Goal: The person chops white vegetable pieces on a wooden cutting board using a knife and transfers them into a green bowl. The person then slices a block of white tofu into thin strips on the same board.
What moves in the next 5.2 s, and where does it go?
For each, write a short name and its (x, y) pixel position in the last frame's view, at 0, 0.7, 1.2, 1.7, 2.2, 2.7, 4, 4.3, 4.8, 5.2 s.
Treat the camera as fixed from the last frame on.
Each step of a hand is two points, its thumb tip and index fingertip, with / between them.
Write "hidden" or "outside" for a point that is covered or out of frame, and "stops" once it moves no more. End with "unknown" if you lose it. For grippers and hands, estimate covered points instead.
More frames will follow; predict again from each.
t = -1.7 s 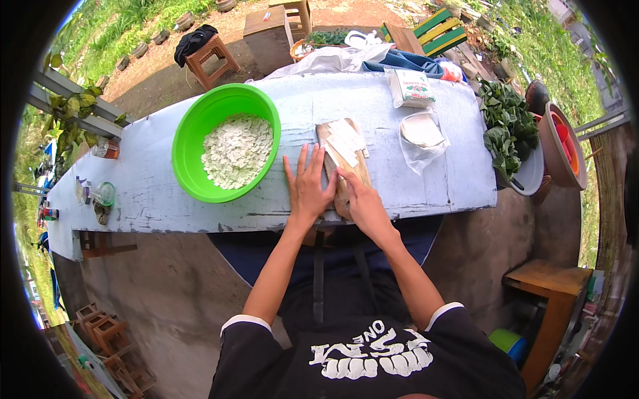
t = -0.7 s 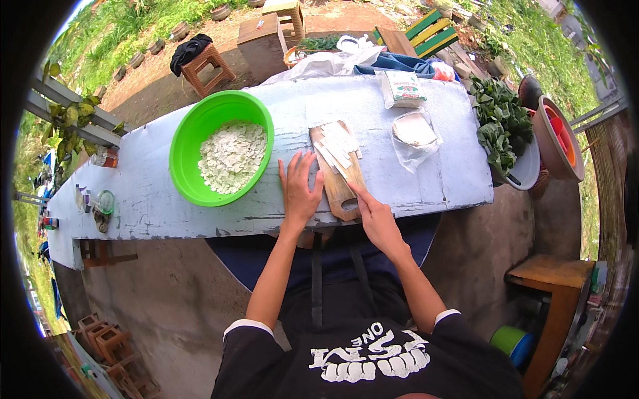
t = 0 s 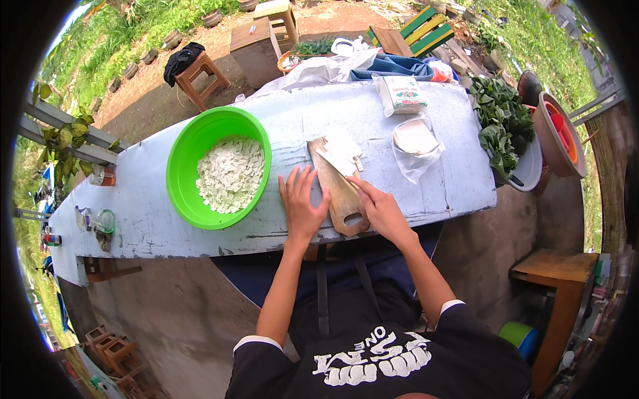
kitchen knife: (348, 180) (362, 162) (431, 149) (433, 150) (429, 149) (440, 155) (360, 168) (363, 208) (352, 172) (349, 168)
bunch of white tofu strips: (340, 155) (352, 148) (354, 143) stops
flat white tofu slice: (415, 137) (415, 137) (415, 137) (415, 137) (411, 137) (421, 141) (332, 174) (329, 172) stops
left hand: (326, 191)/(316, 172) (360, 196)/(335, 168) (360, 193)/(355, 175) (410, 156)/(407, 150) (406, 150)/(401, 151) (407, 138)/(402, 136) (318, 175)/(305, 157) (352, 187)/(347, 163) (341, 176)/(334, 152) (339, 175)/(334, 150)
right hand: (361, 193)/(352, 179) (373, 177)/(366, 164) (426, 167)/(439, 152) (425, 167)/(440, 153) (423, 167)/(437, 154) (440, 168)/(430, 162) (357, 181)/(361, 172) (365, 203)/(362, 189) (359, 189)/(355, 169) (356, 190)/(352, 167)

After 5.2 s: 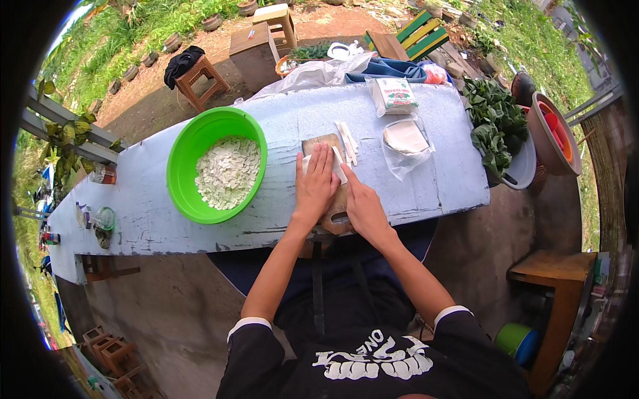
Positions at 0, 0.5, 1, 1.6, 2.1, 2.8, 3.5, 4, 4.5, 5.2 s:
kitchen knife: (342, 167) (340, 167) (339, 166) (342, 174) (346, 181) (351, 191) (337, 168) (336, 168) (337, 172) (344, 183)
right hand: (349, 188)/(345, 165) (348, 190)/(343, 166) (343, 184)/(339, 163) (349, 194)/(345, 174) (353, 204)/(350, 183) (361, 214)/(356, 195) (343, 186)/(338, 166) (341, 185)/(336, 166) (343, 188)/(338, 169) (353, 207)/(348, 188)

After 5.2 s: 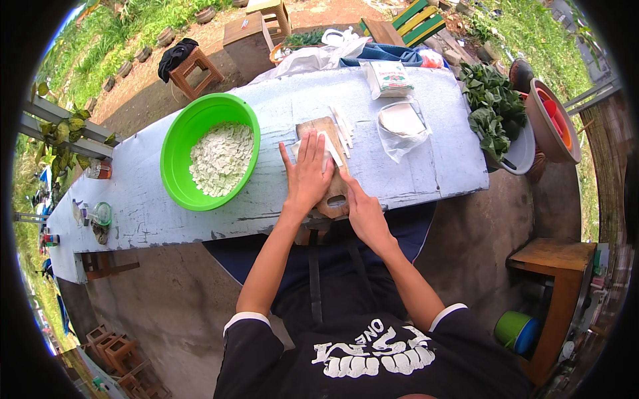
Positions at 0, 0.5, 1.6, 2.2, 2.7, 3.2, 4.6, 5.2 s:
kitchen knife: (339, 167) (349, 154) (328, 156) (334, 169) (340, 166) (338, 167) (330, 166) (339, 177)
right hand: (349, 190)/(344, 172) (357, 174)/(352, 155) (334, 173)/(329, 155) (344, 195)/(339, 173) (353, 189)/(347, 170) (343, 173)/(343, 170) (344, 193)/(335, 166) (354, 203)/(346, 181)

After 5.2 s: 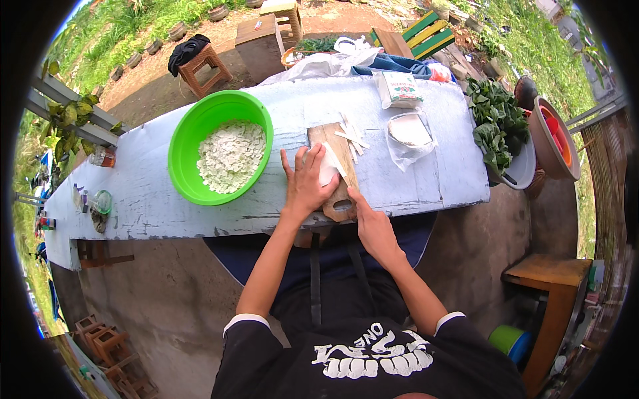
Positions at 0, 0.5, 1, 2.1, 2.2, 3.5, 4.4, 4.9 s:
kitchen knife: (345, 183) (354, 158) (332, 163) (331, 166) (331, 168) (342, 177) (338, 166) (334, 166)
left hand: (336, 177)/(323, 149) (328, 173)/(317, 151) (330, 174)/(317, 150) (330, 177)/(318, 151) (331, 178)/(318, 152) (326, 176)/(309, 153) (326, 171)/(319, 152) (331, 174)/(322, 154)
right hand: (359, 209)/(352, 187) (362, 182)/(355, 162) (343, 182)/(334, 162) (341, 182)/(332, 162) (342, 184)/(333, 163) (356, 195)/(349, 179) (348, 186)/(342, 166) (346, 191)/(337, 165)

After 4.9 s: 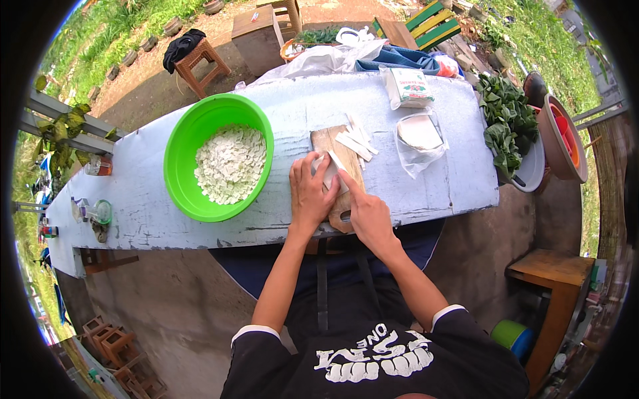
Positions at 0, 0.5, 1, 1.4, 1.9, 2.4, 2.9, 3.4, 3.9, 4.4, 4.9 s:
kitchen knife: (339, 172) (340, 174) (342, 176) (346, 182) (351, 186) (345, 172) (338, 175) (339, 175) (344, 186) (354, 175) (341, 176)
right hand: (352, 198)/(342, 170) (352, 199)/(342, 172) (355, 199)/(345, 176) (359, 203)/(351, 182) (365, 209)/(357, 190) (359, 190)/(350, 171) (350, 196)/(341, 174) (349, 194)/(340, 176) (358, 209)/(350, 191) (367, 194)/(359, 176) (356, 193)/(346, 176)

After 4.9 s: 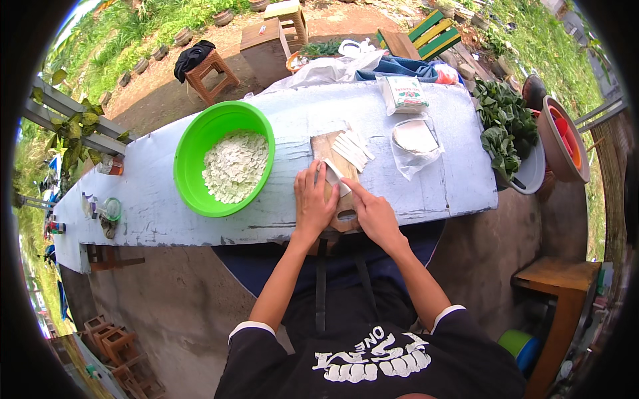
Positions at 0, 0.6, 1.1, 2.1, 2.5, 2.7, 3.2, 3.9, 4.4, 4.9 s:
kitchen knife: (340, 179) (338, 178) (344, 185) (341, 180) (340, 181) (339, 181) (337, 181) (348, 194) (363, 182) (336, 182)
right hand: (355, 196)/(345, 179) (350, 194)/(341, 178) (356, 202)/(348, 186) (352, 196)/(344, 181) (352, 197)/(343, 181) (352, 196)/(342, 182) (348, 196)/(340, 181) (362, 213)/(354, 198) (374, 198)/(366, 180) (349, 198)/(339, 182)

